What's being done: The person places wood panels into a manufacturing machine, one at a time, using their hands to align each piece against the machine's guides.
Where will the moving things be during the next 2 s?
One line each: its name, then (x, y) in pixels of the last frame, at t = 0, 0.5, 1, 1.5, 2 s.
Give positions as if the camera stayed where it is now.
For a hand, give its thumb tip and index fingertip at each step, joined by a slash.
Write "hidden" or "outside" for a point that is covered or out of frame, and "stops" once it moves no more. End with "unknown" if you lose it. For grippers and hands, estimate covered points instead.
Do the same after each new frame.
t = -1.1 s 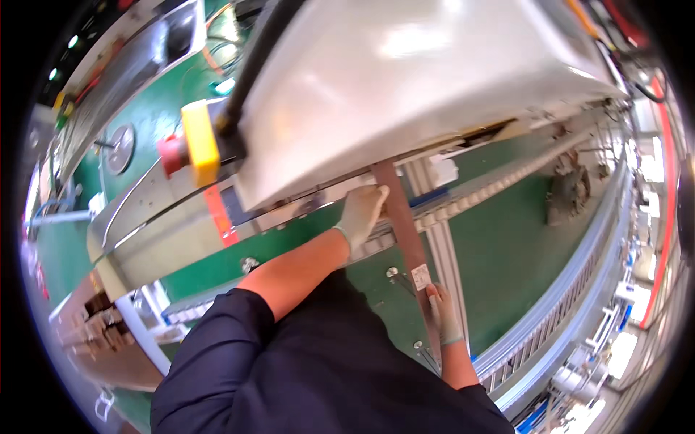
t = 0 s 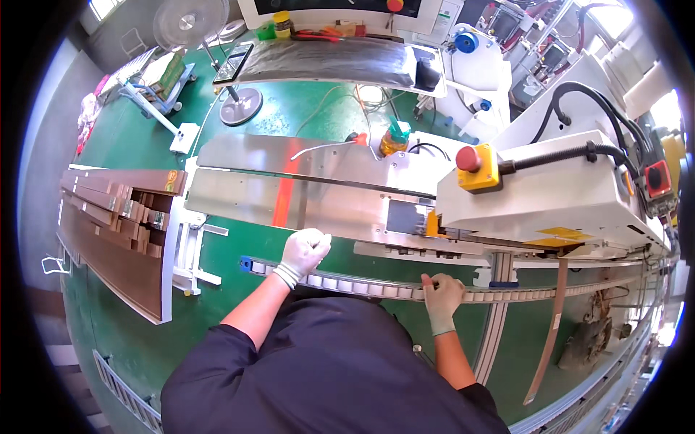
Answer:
amber drink bottle with teal lid: (394, 138) (390, 130) (401, 147) (399, 126) (411, 128)
left hand: (331, 239)/(325, 250) (407, 135)/(406, 131) (387, 130)/(389, 131) (402, 103)/(401, 100) (408, 102)/(413, 106)
right hand: (429, 277)/(432, 284) (408, 269)/(412, 280) (400, 276)/(402, 288) (403, 272)/(406, 284) (399, 270)/(402, 280)

